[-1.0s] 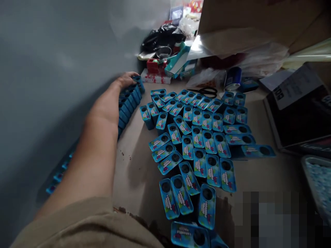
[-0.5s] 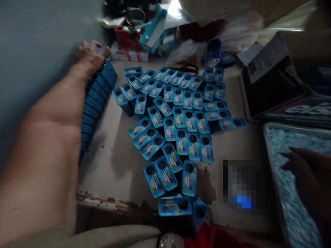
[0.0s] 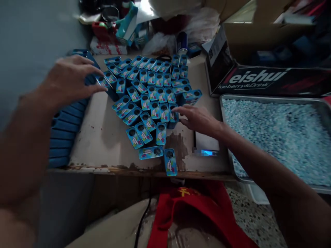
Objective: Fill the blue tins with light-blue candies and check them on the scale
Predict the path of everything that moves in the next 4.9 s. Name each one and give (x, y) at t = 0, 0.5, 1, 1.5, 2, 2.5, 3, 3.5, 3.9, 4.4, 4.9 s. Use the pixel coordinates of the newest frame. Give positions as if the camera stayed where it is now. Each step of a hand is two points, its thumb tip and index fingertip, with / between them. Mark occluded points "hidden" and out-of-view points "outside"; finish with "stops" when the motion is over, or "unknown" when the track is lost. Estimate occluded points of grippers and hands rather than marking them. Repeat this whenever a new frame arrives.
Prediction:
blue candy tin: (174, 114) (173, 114) (218, 138) (224, 137) (224, 137) (224, 137) (224, 137) (224, 137) (222, 133) (222, 131) (239, 133)
blue candy tin: (170, 162) (170, 162) (173, 155) (180, 162) (184, 154) (185, 159) (202, 171) stops
left hand: (108, 93)/(102, 75) (180, 174)/(165, 151) (174, 159)/(167, 149) (179, 162)/(175, 150) (180, 155)/(170, 145) (181, 159)/(169, 149) (214, 139)/(216, 130) (207, 136)/(210, 121) (214, 136)/(220, 116) (215, 135)/(223, 116) (226, 131)/(241, 123)
right hand: (182, 119)/(171, 110) (177, 117)/(172, 108) (222, 137)/(219, 140) (236, 153)/(231, 141) (245, 143)/(238, 140) (247, 146)/(246, 146) (246, 134)/(249, 132) (230, 133)/(230, 130) (256, 124)/(260, 124) (253, 139)/(252, 135) (256, 130)/(243, 133)

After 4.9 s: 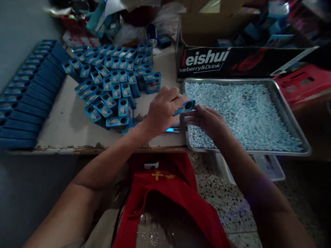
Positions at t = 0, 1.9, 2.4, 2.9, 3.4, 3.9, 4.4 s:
blue candy tin: (184, 108) (23, 139) stops
blue candy tin: (131, 128) (187, 117) (171, 110) stops
left hand: (176, 109)/(186, 100) (26, 139)/(8, 119) (73, 122)/(67, 112) unknown
right hand: (194, 103)/(191, 110) (196, 120)/(197, 121) (176, 114)/(175, 113) (196, 130)/(193, 116) (207, 122)/(202, 120) (194, 111)/(190, 109) (180, 108)/(172, 103)

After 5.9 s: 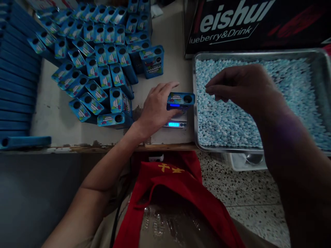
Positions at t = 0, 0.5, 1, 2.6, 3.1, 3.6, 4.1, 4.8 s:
blue candy tin: (180, 101) (178, 102) (180, 101) outside (25, 131) stops
blue candy tin: (152, 61) (152, 61) (152, 61) (179, 103) (179, 101) stops
left hand: (180, 109)/(180, 85) (175, 110)/(177, 88) (180, 111)/(181, 89) (30, 132)/(26, 129) unknown
right hand: (204, 92)/(205, 91) (183, 98)/(183, 100) (184, 89)/(183, 88) (182, 108)/(183, 110) (216, 126)/(210, 113) (221, 115)/(218, 113) (215, 112)/(219, 111) (195, 95)/(196, 93)

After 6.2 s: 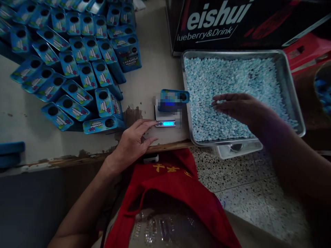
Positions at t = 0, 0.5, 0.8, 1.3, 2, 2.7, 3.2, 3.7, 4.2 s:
right hand: (213, 106)/(214, 99) (185, 97)/(189, 94) (176, 102)/(182, 93) (183, 97)/(184, 96) (188, 94)/(182, 93) (185, 92)/(185, 91) (198, 114)/(195, 113) (199, 104)/(202, 102) (187, 95)/(183, 96)

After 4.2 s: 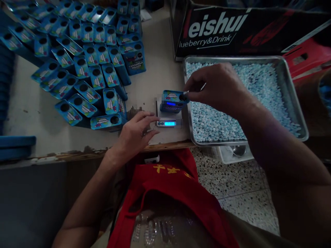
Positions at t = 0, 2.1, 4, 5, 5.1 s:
blue candy tin: (174, 100) outside (15, 122) stops
left hand: (154, 129)/(159, 120) outside unknown

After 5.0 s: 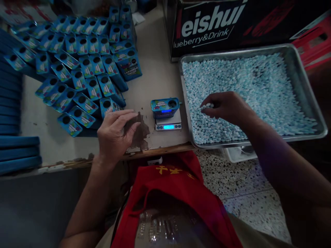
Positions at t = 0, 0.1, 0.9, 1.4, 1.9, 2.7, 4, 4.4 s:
left hand: (135, 120)/(137, 117) (134, 120)/(137, 116) (119, 124)/(118, 120) (123, 123)/(122, 120) (137, 121)/(139, 113) (139, 121)/(141, 112) (155, 120)/(157, 113) (166, 115)/(170, 91)
right hand: (201, 111)/(198, 110) (196, 108)/(194, 105) (173, 107)/(171, 100) (201, 95)/(203, 93) (174, 96)/(179, 98) (186, 88)/(192, 90) (207, 103)/(200, 99) (196, 104)/(194, 103)

